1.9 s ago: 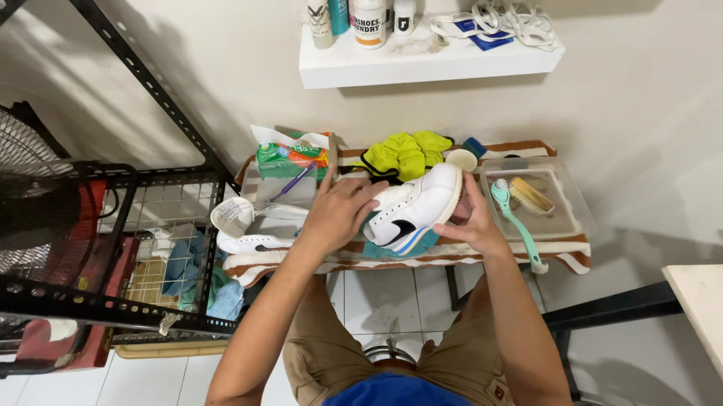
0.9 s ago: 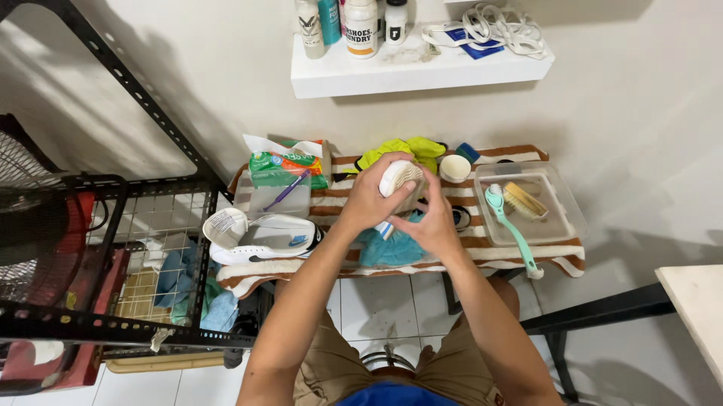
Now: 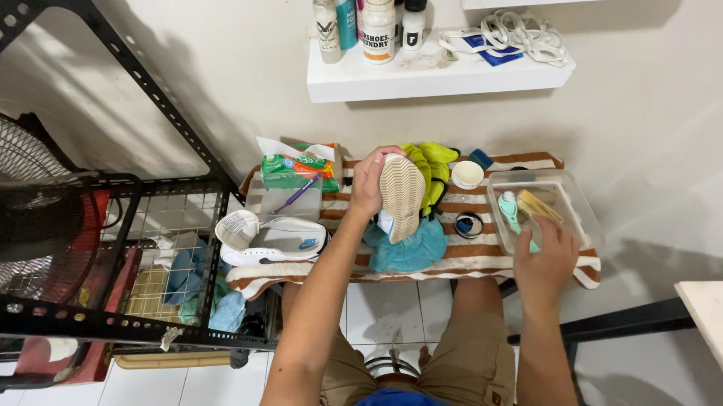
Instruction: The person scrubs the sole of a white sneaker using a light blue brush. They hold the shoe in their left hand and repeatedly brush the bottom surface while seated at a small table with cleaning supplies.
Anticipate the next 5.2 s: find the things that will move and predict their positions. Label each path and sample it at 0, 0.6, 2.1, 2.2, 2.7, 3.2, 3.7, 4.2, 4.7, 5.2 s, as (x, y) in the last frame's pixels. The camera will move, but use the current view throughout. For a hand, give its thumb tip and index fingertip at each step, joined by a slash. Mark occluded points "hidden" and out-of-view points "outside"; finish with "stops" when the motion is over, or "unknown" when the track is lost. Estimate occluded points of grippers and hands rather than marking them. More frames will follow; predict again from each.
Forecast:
white sneaker with black swoosh and tan sole: (401, 197) (412, 197) stops
light blue long-handled brush: (522, 229) (534, 234) (551, 234) (546, 235) (550, 234) (550, 235) (555, 232) (550, 228) (552, 228) (557, 224)
left hand: (381, 154)/(407, 155) (397, 154)/(420, 152) (402, 152)/(424, 147) (402, 152)/(423, 146) (413, 149)/(438, 147) (406, 152)/(429, 148) stops
right hand: (525, 227)/(534, 218) (522, 228)/(519, 222) (534, 224)/(530, 215) (534, 229)/(525, 220) (528, 230)/(530, 225) (531, 227)/(524, 220) (531, 224)/(538, 217) (538, 219)/(531, 217) (535, 217)/(529, 210) (538, 219)/(544, 216)

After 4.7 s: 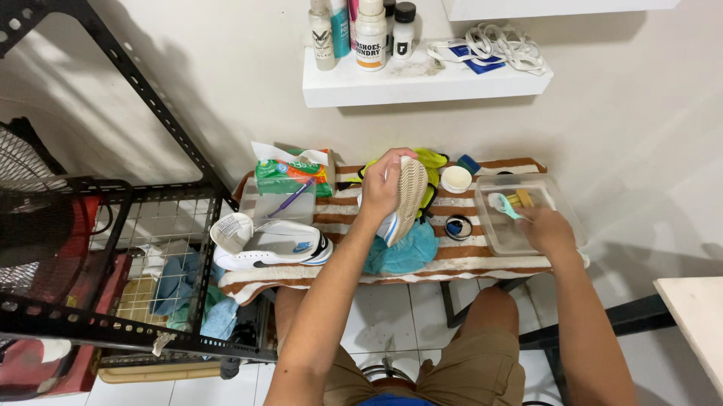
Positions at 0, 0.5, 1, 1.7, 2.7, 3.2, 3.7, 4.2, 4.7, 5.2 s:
light blue long-handled brush: (535, 229) (540, 225) (532, 234) (542, 229) (538, 236) (532, 239) (542, 228) (539, 232) (539, 231) (570, 201)
right hand: (521, 221)/(515, 214) (523, 222)/(528, 220) (511, 230)/(508, 225) (528, 217)/(525, 219) (512, 229)/(513, 228) (508, 228)/(509, 228) (519, 223)/(513, 216) (509, 229)/(516, 221) (518, 226)/(516, 222) (542, 192)/(529, 175)

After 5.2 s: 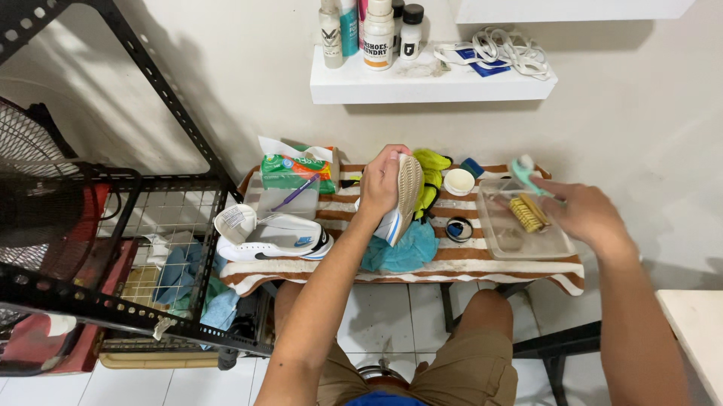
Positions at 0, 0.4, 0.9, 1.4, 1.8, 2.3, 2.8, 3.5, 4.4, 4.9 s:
light blue long-handled brush: (571, 206) (538, 230) (542, 225) (541, 238) (540, 237) (547, 218) (490, 224) (433, 206) (433, 207) (444, 209)
right hand: (543, 197)/(531, 179) (520, 223)/(513, 208) (525, 214)/(525, 202) (524, 228)/(522, 213) (524, 224)/(524, 212) (534, 208)/(538, 187) (474, 212)/(470, 192) (425, 202)/(418, 175) (420, 200)/(414, 173) (434, 208)/(428, 177)

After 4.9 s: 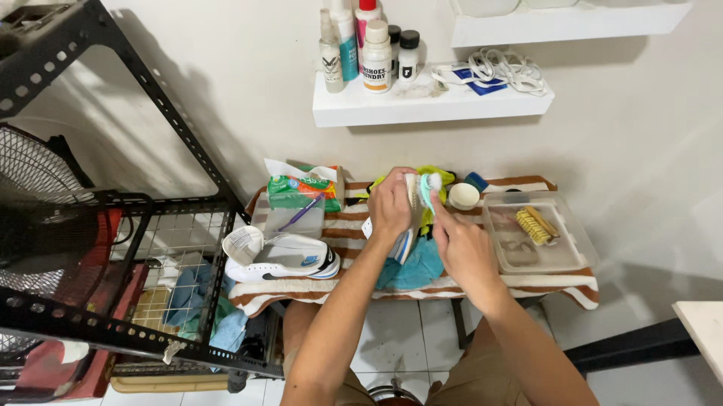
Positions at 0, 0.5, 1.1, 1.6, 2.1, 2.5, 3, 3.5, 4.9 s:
light blue long-handled brush: (447, 226) (468, 222) (487, 226) (487, 230) (482, 228) (483, 220) (440, 219) (439, 208) (449, 209)
right hand: (438, 225)/(431, 194) (448, 210)/(441, 189) (447, 212)/(446, 205) (439, 211)/(460, 233) (440, 213)/(455, 225) (444, 201)/(454, 210) (430, 214)/(424, 187) (431, 199)/(434, 171) (437, 198)/(437, 171)

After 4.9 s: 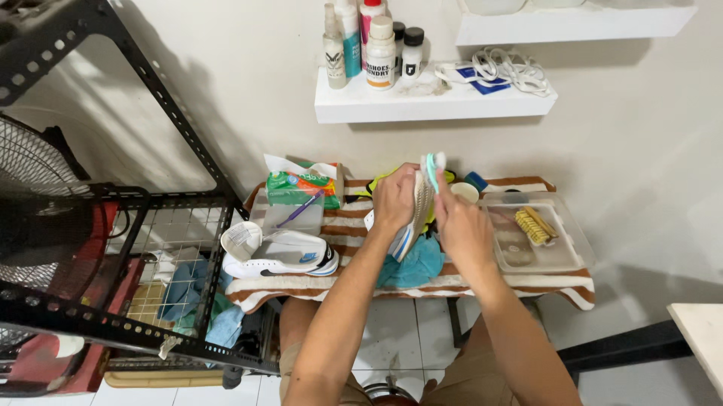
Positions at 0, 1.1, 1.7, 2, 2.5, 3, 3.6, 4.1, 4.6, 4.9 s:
light blue long-handled brush: (450, 210) (466, 204) (472, 206) (464, 206) (462, 206) (460, 206) (463, 206) (442, 224) (438, 229) (425, 236)
left hand: (409, 172)/(424, 169) (399, 170)/(421, 173) (402, 174)/(422, 179) (399, 173)/(419, 177) (403, 173)/(421, 180) (409, 178)/(423, 186) (403, 173)/(422, 176) (403, 173)/(425, 176) (399, 172)/(422, 174) (396, 173)/(416, 172)
right hand: (438, 199)/(438, 171) (452, 202)/(440, 194) (458, 201)/(444, 193) (452, 203)/(438, 195) (450, 201)/(435, 194) (445, 198)/(431, 191) (450, 202)/(435, 195) (432, 217)/(422, 203) (428, 221)/(421, 203) (414, 229)/(408, 209)

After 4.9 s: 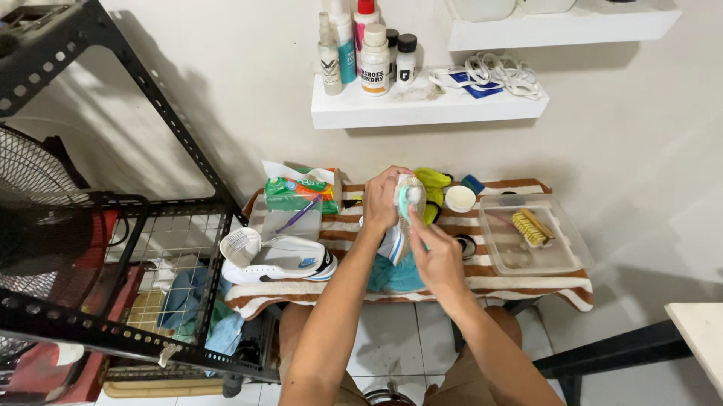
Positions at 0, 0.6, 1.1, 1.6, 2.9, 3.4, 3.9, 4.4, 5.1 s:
white sneaker with black swoosh and tan sole: (402, 219) (404, 219) (403, 219) (404, 223) (395, 214) (387, 224) (390, 224) (394, 227) (394, 221)
light blue long-handled brush: (424, 239) (430, 240) (426, 239) (434, 236) (444, 280) (551, 264) (549, 244) (542, 239) (513, 238)
left hand: (394, 176)/(414, 175) (394, 175)/(414, 175) (396, 176)/(414, 174) (398, 181)/(415, 180) (376, 170)/(395, 174) (383, 173)/(404, 183) (382, 173)/(402, 180) (389, 178)/(408, 184) (390, 170)/(413, 172)
right hand: (412, 232)/(406, 212) (418, 232)/(414, 211) (420, 230)/(422, 200) (428, 222)/(434, 192) (431, 272)/(431, 245) (531, 255)/(530, 258) (531, 235)/(526, 218) (523, 230)/(515, 215) (497, 221)/(498, 197)

